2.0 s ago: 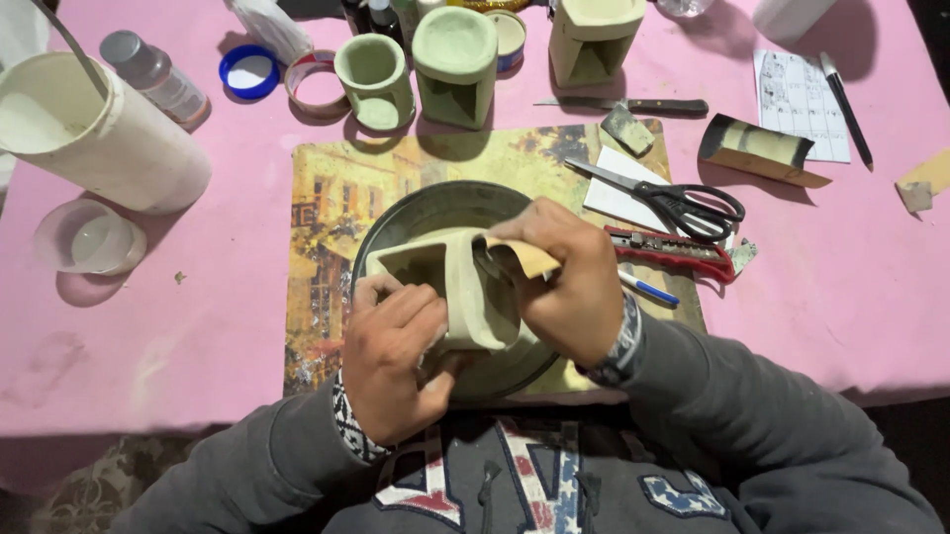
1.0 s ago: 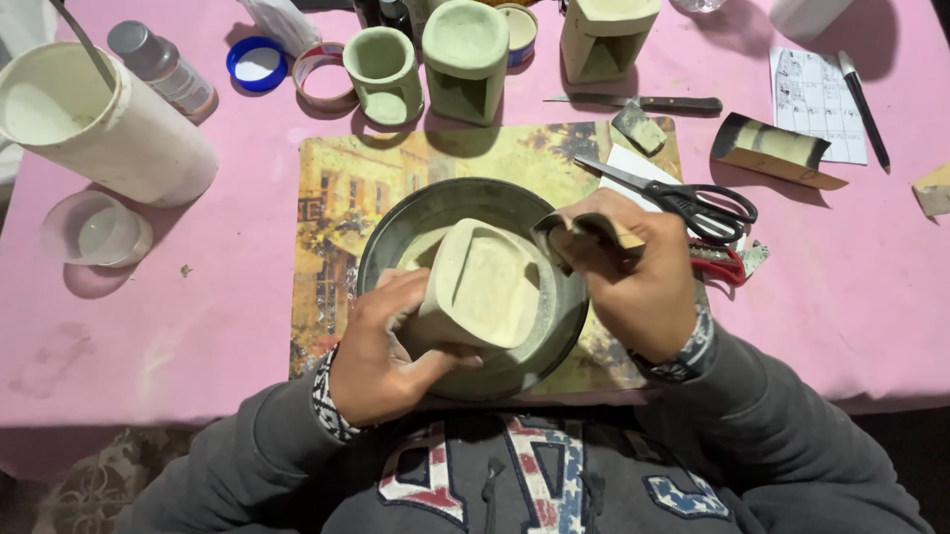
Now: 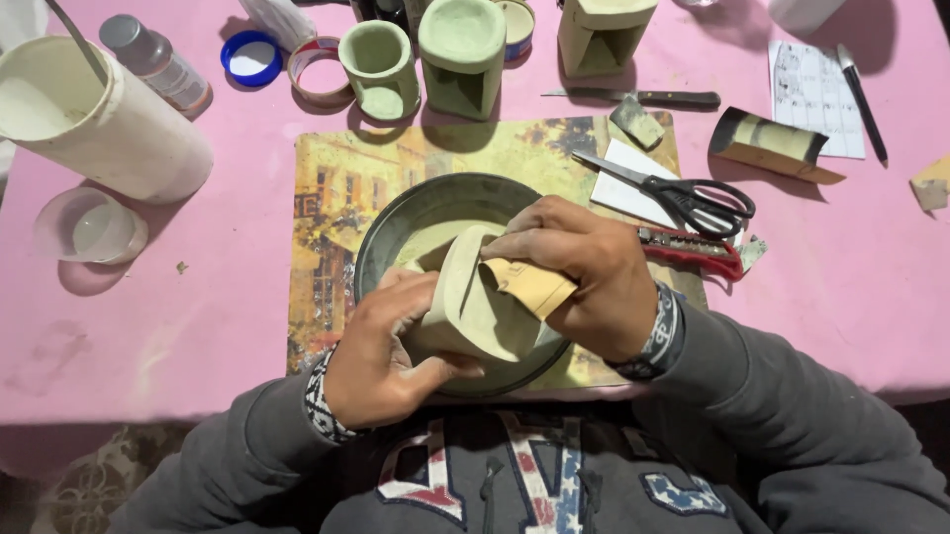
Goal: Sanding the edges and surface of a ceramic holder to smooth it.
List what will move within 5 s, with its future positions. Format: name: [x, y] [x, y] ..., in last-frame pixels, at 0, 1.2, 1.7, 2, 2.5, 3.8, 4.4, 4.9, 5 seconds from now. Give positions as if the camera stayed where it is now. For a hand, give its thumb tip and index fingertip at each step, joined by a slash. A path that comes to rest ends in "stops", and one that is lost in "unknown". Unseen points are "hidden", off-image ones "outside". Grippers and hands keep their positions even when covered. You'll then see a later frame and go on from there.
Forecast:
folded tan sandpaper piece: [530, 285] [565, 268] [548, 262] [559, 246] [543, 292] [559, 287] [553, 286] [558, 292] [550, 282]
left hand: [469, 367]/[474, 300] [471, 365]/[471, 291] [475, 367]/[473, 303] [476, 365]/[472, 293] [475, 366]/[473, 303] [481, 379]/[477, 328] [483, 368]/[482, 311] stops
right hand: [514, 281]/[488, 248] [536, 275]/[508, 269] [514, 275]/[524, 250] [523, 266]/[532, 247] [504, 298]/[499, 258] [526, 280]/[521, 255] [524, 270]/[516, 256] [521, 270]/[518, 263] [516, 267]/[511, 251]

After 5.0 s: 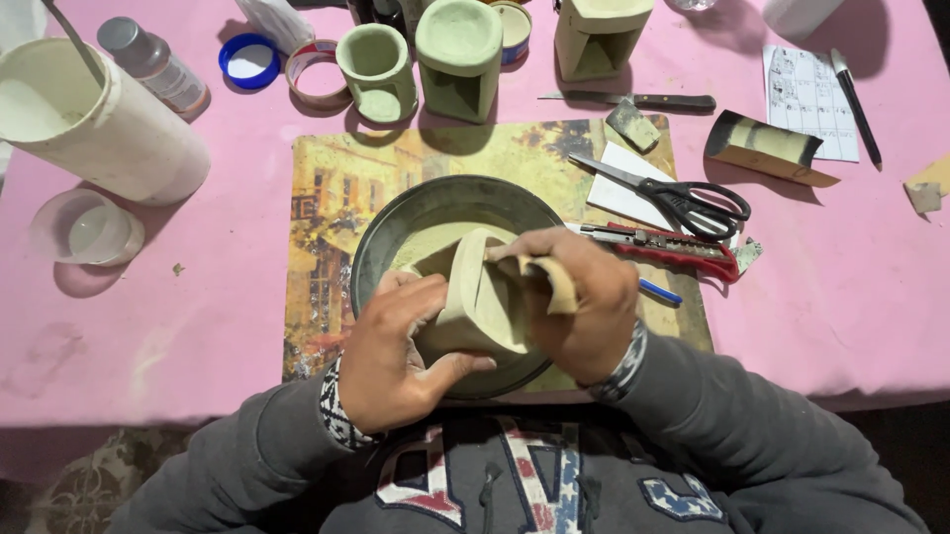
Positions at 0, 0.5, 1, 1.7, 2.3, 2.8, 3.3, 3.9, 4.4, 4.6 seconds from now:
pale square ceramic holder: [465, 294] [460, 286] [462, 280] [461, 264] [457, 250] [446, 212] [455, 228] [467, 259] [494, 256] [505, 241]
folded tan sandpaper piece: [549, 280] [545, 298] [559, 282] [553, 304] [571, 294] [644, 260] [543, 218] [561, 231] [581, 210] [592, 192]
left hand: [486, 366]/[481, 313] [478, 358]/[474, 307] [471, 350]/[467, 301] [438, 329]/[461, 272] [414, 315]/[447, 273] [409, 289]/[398, 292] [401, 286]/[401, 278] [395, 299]/[415, 274] [431, 267]/[453, 253] [433, 322]/[445, 160]
right hand: [515, 265]/[510, 249] [513, 279]/[505, 264] [533, 259]/[527, 243] [528, 290]/[509, 268] [524, 276]/[531, 248] [605, 234]/[607, 224] [523, 278]/[519, 212] [561, 231]/[516, 223] [536, 268]/[516, 218] [548, 248]/[522, 199]

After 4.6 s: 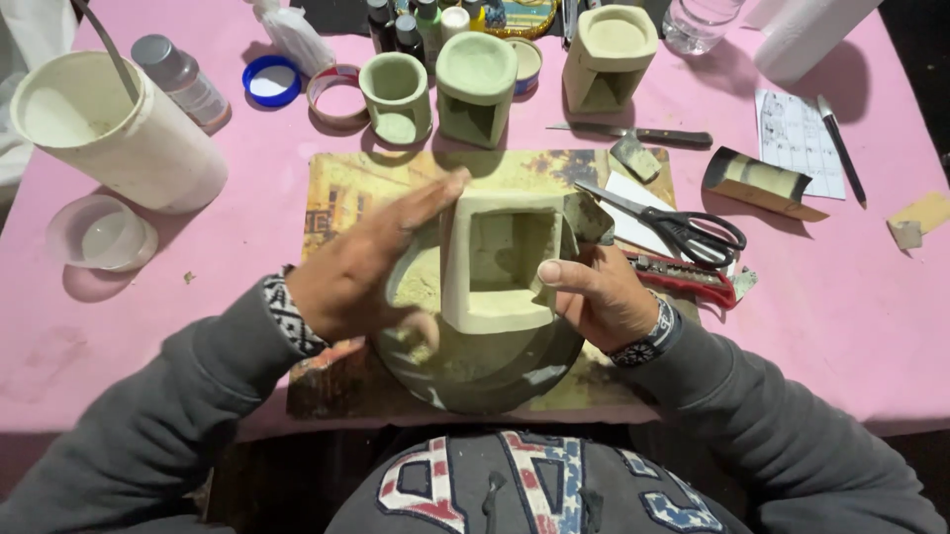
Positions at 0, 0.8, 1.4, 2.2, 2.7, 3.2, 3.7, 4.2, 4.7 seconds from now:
pale square ceramic holder: [505, 263] [453, 242] [457, 270] [454, 291] [448, 284] [447, 269] [447, 268] [449, 279] [449, 282]
folded tan sandpaper piece: [588, 220] [551, 187] [633, 291] [543, 375] [535, 376] [605, 197] [626, 220] [517, 334] [514, 332]
left hand: [435, 338]/[455, 184] [444, 291]/[421, 179] [427, 314]/[437, 192] [425, 326]/[455, 213] [430, 322]/[451, 206] [426, 320]/[441, 200] [428, 313]/[439, 195] [430, 321]/[454, 210] [443, 326]/[464, 212]
right hand: [547, 270]/[521, 224] [534, 232]/[509, 190] [579, 253]/[573, 228] [507, 337]/[483, 320] [508, 334]/[477, 313] [587, 219]/[573, 202] [591, 230]/[614, 183] [513, 347]/[477, 298] [511, 311]/[491, 292]

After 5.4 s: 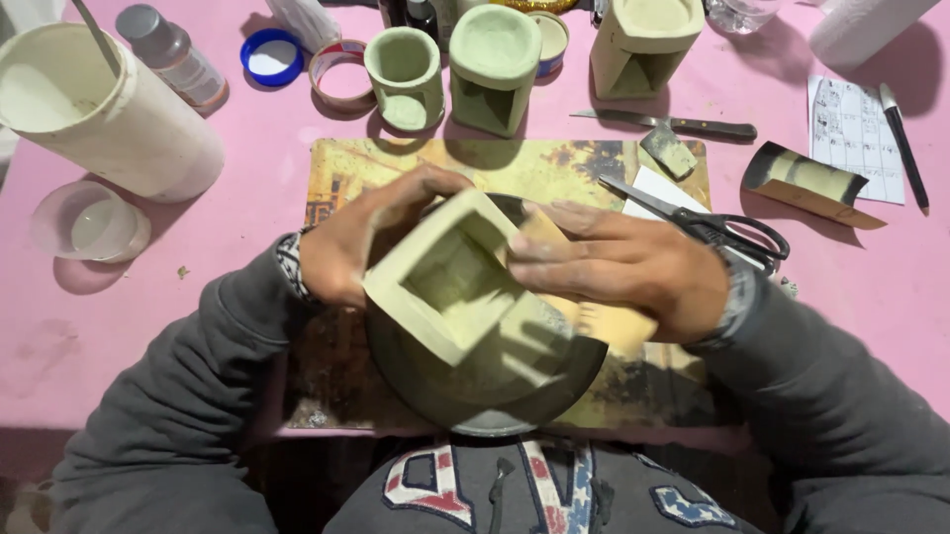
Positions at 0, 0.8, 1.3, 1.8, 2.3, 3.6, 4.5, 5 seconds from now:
pale square ceramic holder: [448, 276] [463, 317] [461, 330] [454, 334] [452, 327] [470, 336] [471, 330] [475, 327]
folded tan sandpaper piece: [594, 304] [579, 319] [570, 314] [656, 187] [570, 301] [547, 344] [540, 339] [544, 334]
left hand: [398, 317]/[473, 196] [432, 354]/[500, 240] [440, 360]/[503, 261] [414, 377]/[496, 256] [415, 365]/[493, 241] [463, 383]/[507, 258] [476, 374]/[504, 254] [481, 371]/[503, 249]
right hand: [568, 299]/[522, 265] [532, 302]/[530, 264] [551, 297]/[534, 275] [629, 190]/[619, 180] [549, 324]/[552, 296] [548, 324]/[512, 298] [541, 320]/[508, 289] [540, 315]/[506, 281]

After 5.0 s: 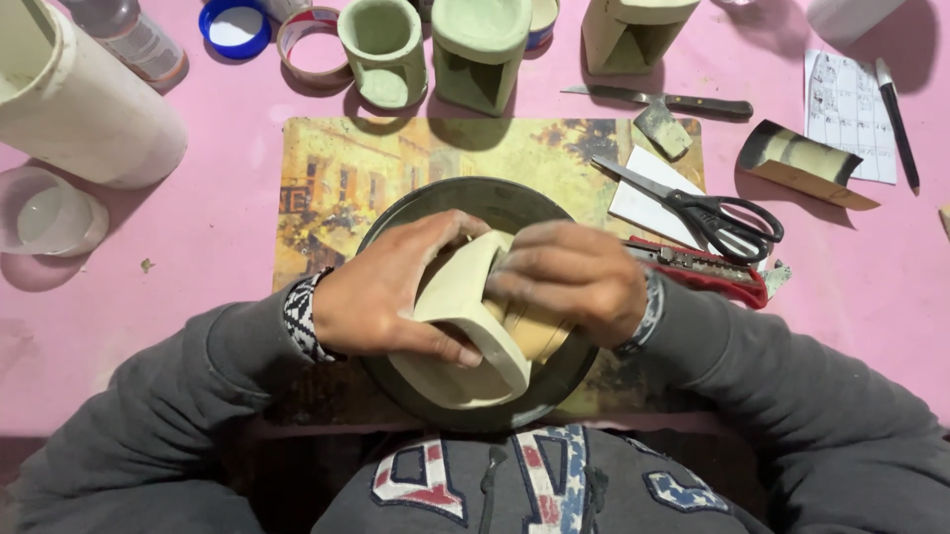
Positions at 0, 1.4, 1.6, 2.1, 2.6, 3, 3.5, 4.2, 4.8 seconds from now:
folded tan sandpaper piece: [534, 326] [531, 335] [533, 326] [575, 256] [551, 310] [534, 323] [536, 314] [531, 321] [554, 293]
right hand: [530, 307]/[496, 272] [512, 310]/[494, 286] [518, 300]/[502, 272] [543, 241]/[545, 205] [538, 277]/[522, 255] [522, 283]/[504, 272] [536, 288]/[509, 256] [518, 288]/[497, 264] [539, 264]/[519, 236]

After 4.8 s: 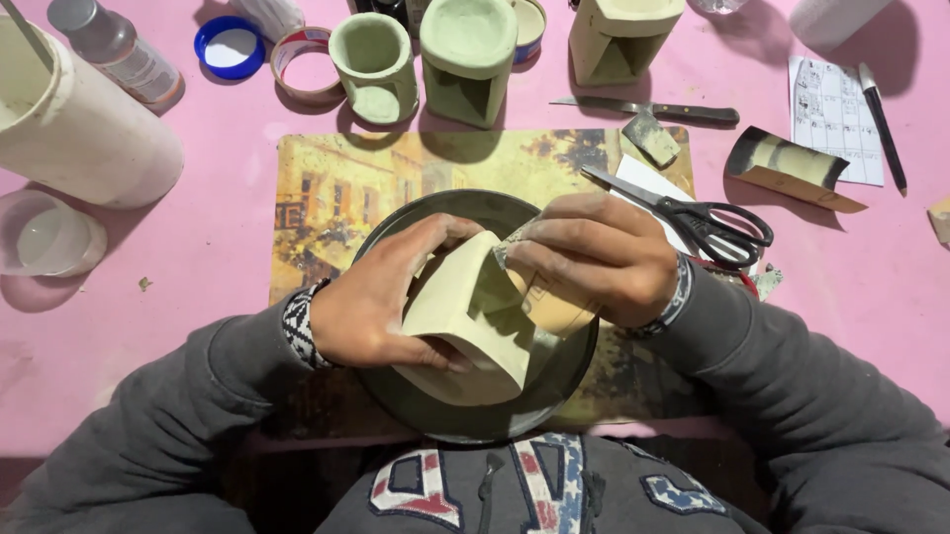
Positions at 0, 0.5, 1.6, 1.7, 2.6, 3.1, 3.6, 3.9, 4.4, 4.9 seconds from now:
pale square ceramic holder: [466, 317] [469, 313] [486, 297] [486, 304] [481, 291] [489, 293] [491, 301] [491, 307] [492, 308] [479, 276]
folded tan sandpaper piece: [552, 297] [577, 272] [564, 298] [544, 312] [549, 298] [526, 308] [522, 310] [533, 308] [528, 315] [640, 186]
left hand: [464, 372]/[487, 238] [451, 365]/[480, 236] [467, 337]/[500, 212] [467, 346]/[510, 223] [476, 342]/[500, 206] [477, 343]/[505, 212] [473, 350]/[510, 216] [477, 356]/[511, 224] [478, 353]/[516, 229] [451, 321]/[472, 189]
right hand: [537, 268]/[516, 241] [539, 262]/[544, 223] [552, 292]/[564, 259] [544, 278]/[546, 265] [544, 285]/[558, 259] [540, 275]/[542, 264] [535, 286]/[535, 275] [551, 281]/[558, 280] [539, 284]/[547, 279] [614, 194]/[644, 178]

